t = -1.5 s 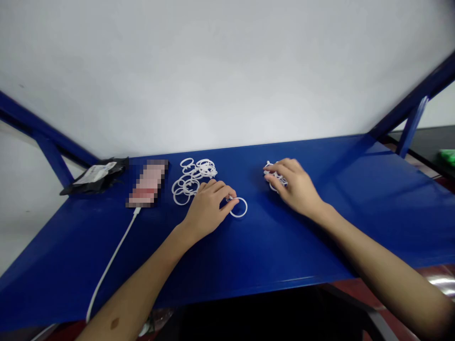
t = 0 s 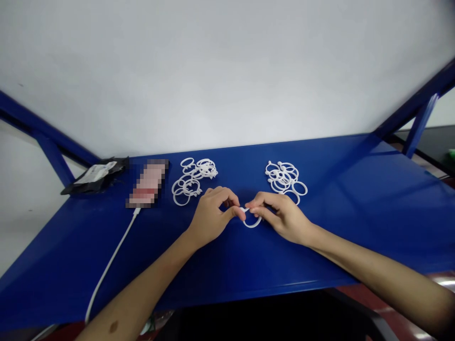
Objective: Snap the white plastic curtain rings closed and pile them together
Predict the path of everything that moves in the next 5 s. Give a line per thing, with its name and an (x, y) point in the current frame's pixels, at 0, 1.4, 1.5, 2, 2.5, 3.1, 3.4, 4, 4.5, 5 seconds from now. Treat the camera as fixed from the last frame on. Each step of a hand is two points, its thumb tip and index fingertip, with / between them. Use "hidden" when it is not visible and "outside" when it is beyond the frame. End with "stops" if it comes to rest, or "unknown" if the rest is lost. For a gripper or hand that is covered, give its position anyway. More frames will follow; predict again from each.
white plastic curtain ring: hidden (208, 181) (222, 189) (240, 210) (251, 209) (246, 223) (246, 226) hidden hidden hidden
white plastic curtain ring: hidden (207, 179) (221, 188) (239, 207) (216, 192) (212, 193) (212, 193) (227, 196) (243, 199) (250, 212)
left hand: (249, 203)/(236, 210) (208, 185)/(206, 186) (219, 191)/(216, 191) (240, 210)/(238, 216) (220, 196)/(221, 196) (242, 209)/(234, 211) (243, 211)/(232, 211) (222, 199)/(223, 196) (245, 195)/(248, 193) (246, 199)/(244, 197)
right hand: (252, 207)/(249, 212) (251, 201)/(245, 193) (248, 207)/(241, 191) (246, 208)/(245, 207) (249, 201)/(247, 201) (246, 214)/(245, 217) (246, 219)/(242, 221) (283, 163)/(280, 163) (258, 191)/(251, 183) (249, 204)/(249, 209)

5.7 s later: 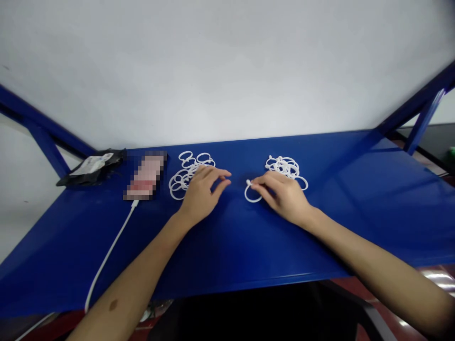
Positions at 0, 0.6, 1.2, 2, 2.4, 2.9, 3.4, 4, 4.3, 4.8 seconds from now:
white plastic curtain ring: hidden hidden (250, 199) (257, 192) hidden hidden hidden hidden hidden hidden
white plastic curtain ring: hidden hidden hidden hidden hidden (242, 188) (248, 215) (254, 198) hidden hidden
left hand: (228, 180)/(231, 177) (207, 168)/(206, 165) (243, 196)/(243, 193) (234, 187)/(232, 183) (209, 179)/(208, 177) (234, 188)/(234, 187) (245, 203)/(242, 201) (234, 189)/(231, 186) (207, 174)/(207, 162) (210, 171)/(215, 164)
right hand: (256, 187)/(253, 187) (285, 157)/(282, 156) (253, 198)/(247, 187) (258, 185)/(256, 186) (286, 158)/(283, 156) (252, 197)/(249, 184) (249, 208)/(247, 211) (253, 193)/(250, 193) (280, 161)/(275, 160) (277, 163)/(273, 157)

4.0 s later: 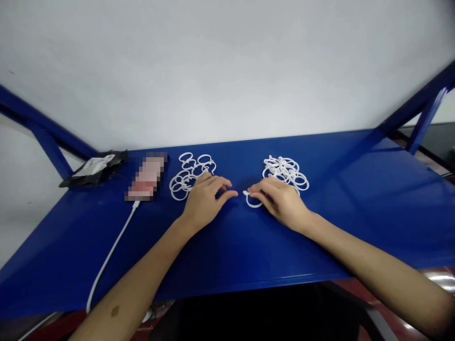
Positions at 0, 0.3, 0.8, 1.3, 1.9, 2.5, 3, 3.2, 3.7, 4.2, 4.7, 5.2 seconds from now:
white plastic curtain ring: hidden hidden hidden (243, 197) (249, 215) (273, 170) hidden hidden hidden hidden hidden hidden
white plastic curtain ring: hidden hidden hidden (212, 171) (212, 171) (223, 179) (232, 186) (236, 188) (238, 200) (241, 197) (245, 190) (251, 184)
white plastic curtain ring: hidden hidden hidden (210, 161) (210, 161) (210, 161) (226, 181) (232, 189) (238, 192) (240, 195) (236, 192) (228, 186)
left hand: (235, 190)/(231, 187) (207, 174)/(207, 163) (211, 171)/(215, 164) (245, 204)/(245, 201) (247, 204)/(236, 200) (212, 179)/(218, 167) (224, 183)/(228, 182) (227, 183)/(231, 183) (230, 184)/(230, 184) (236, 189)/(236, 189) (229, 185)/(231, 187) (219, 177)/(222, 178)
right hand: (253, 193)/(250, 194) (281, 161)/(275, 160) (277, 163)/(274, 158) (250, 202)/(244, 193) (250, 206)/(247, 211) (275, 166)/(268, 165) (277, 164)/(273, 155) (260, 183)/(252, 175) (250, 201)/(243, 191) (248, 209)/(242, 196) (252, 199)/(248, 197) (260, 183)/(258, 181)

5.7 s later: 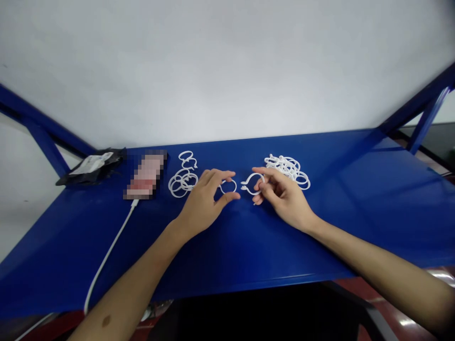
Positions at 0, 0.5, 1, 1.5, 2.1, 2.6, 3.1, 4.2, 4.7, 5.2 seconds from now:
white plastic curtain ring: (255, 184) (249, 208) (253, 208) hidden hidden hidden hidden hidden hidden hidden
white plastic curtain ring: (228, 187) (228, 187) (228, 187) (228, 187) (248, 199) (248, 212) hidden hidden hidden hidden
white plastic curtain ring: (189, 164) (189, 164) (189, 164) (189, 164) (189, 164) (189, 164) hidden (251, 210) (251, 210) (253, 206)
left hand: (238, 190)/(234, 175) (243, 194)/(242, 198) (243, 197)/(241, 199) (219, 188)/(222, 184) (238, 195)/(242, 192) (236, 195)/(246, 193) (203, 172)/(200, 159) (242, 205)/(253, 206) (240, 200)/(246, 192) (237, 196)/(238, 186)
right hand: (261, 184)/(252, 171) (249, 202)/(247, 202) (254, 203)/(249, 204) (291, 156)/(285, 154) (251, 195)/(245, 190) (251, 206)/(249, 210) (290, 154)/(283, 151) (250, 203)/(245, 204) stops

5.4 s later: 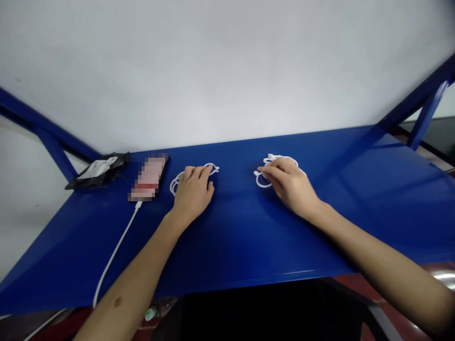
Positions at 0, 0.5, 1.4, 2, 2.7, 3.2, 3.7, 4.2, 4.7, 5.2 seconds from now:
white plastic curtain ring: (210, 169) (219, 180) (247, 198) (246, 202) hidden hidden hidden hidden hidden hidden
white plastic curtain ring: hidden hidden hidden hidden hidden (235, 197) (244, 196) (244, 203) (246, 202) (245, 208)
white plastic curtain ring: hidden hidden hidden hidden hidden (232, 209) (249, 209) (251, 215) (245, 215) (248, 217)
left hand: (212, 181)/(216, 167) (219, 185)/(226, 173) (241, 193)/(236, 197) (234, 195)/(232, 191) (209, 182)/(211, 180) (232, 185)/(227, 187) (238, 190)/(236, 188) (239, 193)/(239, 194) (239, 193)/(236, 192) (240, 189)/(234, 192)
right hand: (266, 173)/(256, 171) (270, 169)/(264, 159) (252, 194)/(248, 190) (250, 200)/(243, 200) (274, 165)/(269, 154) (240, 208)/(239, 188) (250, 191)/(247, 187) (249, 198)/(246, 200) (248, 194)/(250, 199) (247, 199)/(248, 203)

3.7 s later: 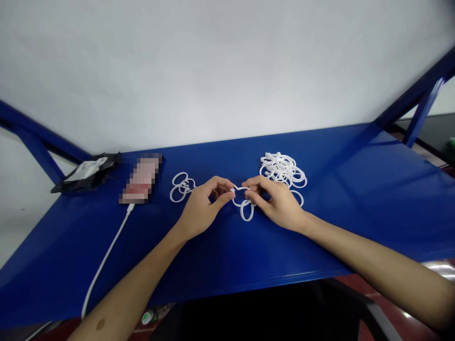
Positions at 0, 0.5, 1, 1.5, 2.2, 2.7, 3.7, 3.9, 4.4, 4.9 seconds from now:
white plastic curtain ring: (241, 197) (241, 204) (244, 203) (243, 209) (249, 188) (254, 182) stops
white plastic curtain ring: (247, 210) (249, 216) (243, 216) (245, 219) (243, 193) (241, 188) (241, 195) (248, 195) (246, 212) (265, 176)
left hand: (235, 191)/(233, 188) (236, 194)/(236, 195) (236, 194)/(233, 193) (237, 190)/(231, 193) (248, 204)/(244, 200) (240, 192)/(235, 189) (247, 209)/(246, 212) (250, 210)/(247, 202) (235, 192)/(233, 193) (194, 176)/(195, 169)
right hand: (247, 192)/(244, 187) (246, 200)/(244, 201) (245, 194)/(247, 200) (244, 200)/(245, 204) (251, 182)/(253, 186) (258, 176)/(260, 179) (245, 193)/(247, 193) (247, 189)/(247, 190) (245, 205)/(243, 209) (268, 170)/(257, 165)

